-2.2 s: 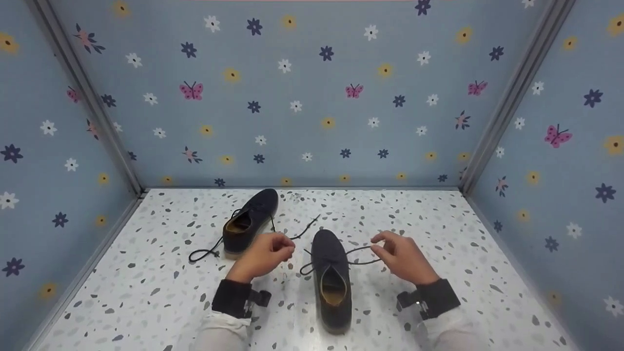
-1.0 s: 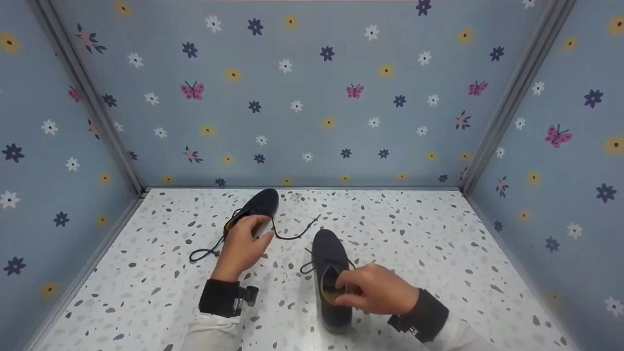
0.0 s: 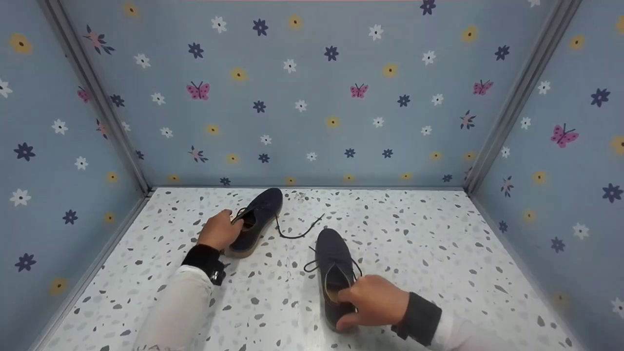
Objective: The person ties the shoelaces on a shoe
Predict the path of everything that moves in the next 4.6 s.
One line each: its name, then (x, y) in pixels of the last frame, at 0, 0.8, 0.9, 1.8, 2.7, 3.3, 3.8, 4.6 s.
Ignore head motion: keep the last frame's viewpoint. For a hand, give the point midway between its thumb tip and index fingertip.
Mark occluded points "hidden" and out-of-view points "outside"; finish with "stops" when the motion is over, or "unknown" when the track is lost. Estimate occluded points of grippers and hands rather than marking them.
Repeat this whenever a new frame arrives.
dark navy shoe: (335, 277) (355, 236) (361, 227) (380, 217) stops
dark navy shoe: (255, 221) (255, 222) (255, 221) (267, 228) (296, 256) (308, 267) (322, 275) (327, 278)
dark shoelace: (258, 212) (258, 212) (258, 212) (269, 217) (299, 245) (312, 252) (325, 259) (329, 260)
left hand: (231, 211) (227, 222) (227, 222) (241, 228) (273, 259) (291, 276) (303, 285) (306, 281)
right hand: (334, 312) (361, 265) (367, 256) (381, 231) (334, 252) (344, 253) (354, 256) (373, 218)

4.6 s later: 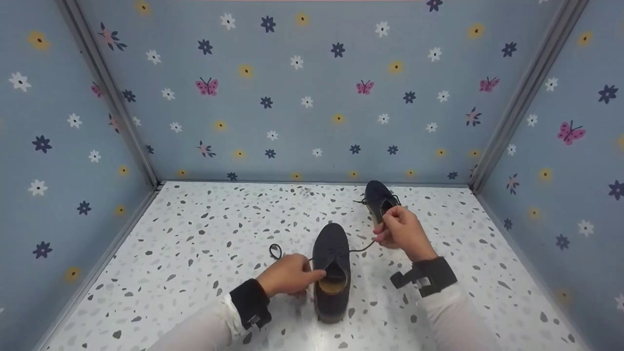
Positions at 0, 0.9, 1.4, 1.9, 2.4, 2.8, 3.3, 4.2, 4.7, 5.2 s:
left hand: (310, 272) (264, 263) (273, 240) (255, 225) (230, 207) (223, 197) (232, 190) (266, 219) (267, 221) (275, 230)
right hand: (377, 213) (373, 217) (374, 225) (383, 223) (387, 221) (386, 222) (386, 222) (384, 213) stops

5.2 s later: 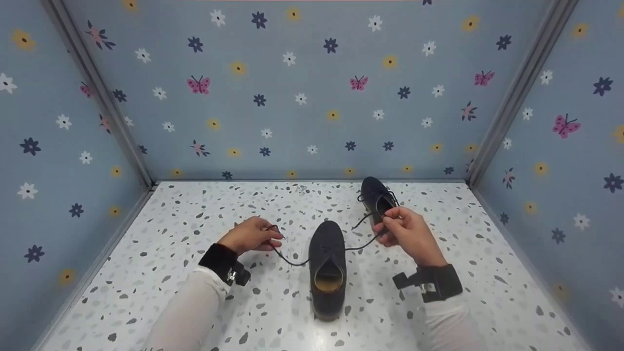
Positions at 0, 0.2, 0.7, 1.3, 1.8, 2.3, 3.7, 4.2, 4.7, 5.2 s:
dark shoelace: (328, 253) (328, 253) (328, 250) (342, 243) (334, 250) (342, 238) (336, 231) (333, 234) (331, 238) (338, 242)
left hand: (270, 228) (277, 215) (315, 201) (349, 221) (312, 233) (325, 224) (326, 234) stops
right hand: (377, 214) (376, 214) (374, 207) (371, 195) (372, 196) (361, 189) (330, 179) (327, 184) (343, 214) (344, 243)

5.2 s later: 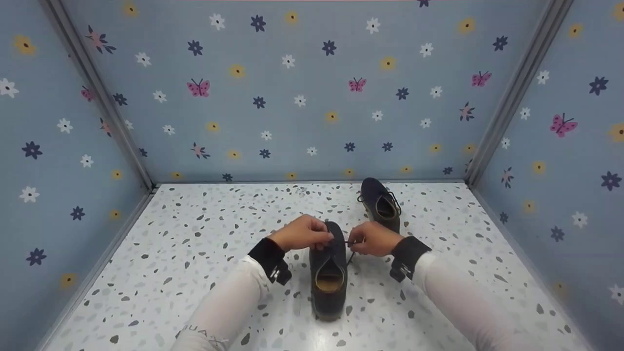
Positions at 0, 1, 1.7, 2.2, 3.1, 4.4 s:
right hand: (344, 244) (364, 234) (378, 227) (371, 220) (358, 223) (332, 245)

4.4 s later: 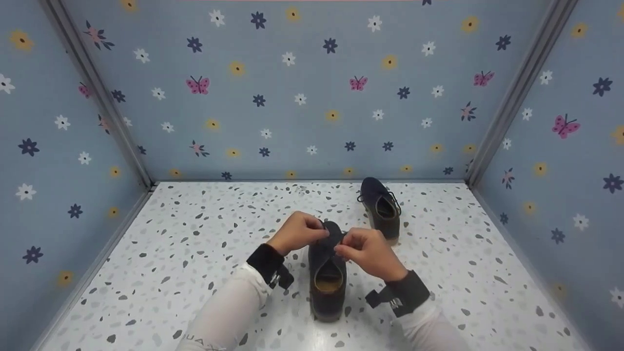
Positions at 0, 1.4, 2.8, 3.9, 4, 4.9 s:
right hand: (332, 246) (332, 251) (340, 224) (330, 234) (330, 234) (339, 210)

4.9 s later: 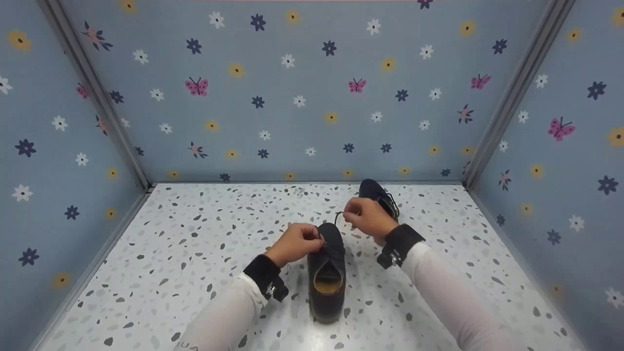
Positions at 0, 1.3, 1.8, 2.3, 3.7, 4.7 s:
left hand: (314, 240) (316, 239) (315, 240) (316, 240) (312, 228) (308, 217)

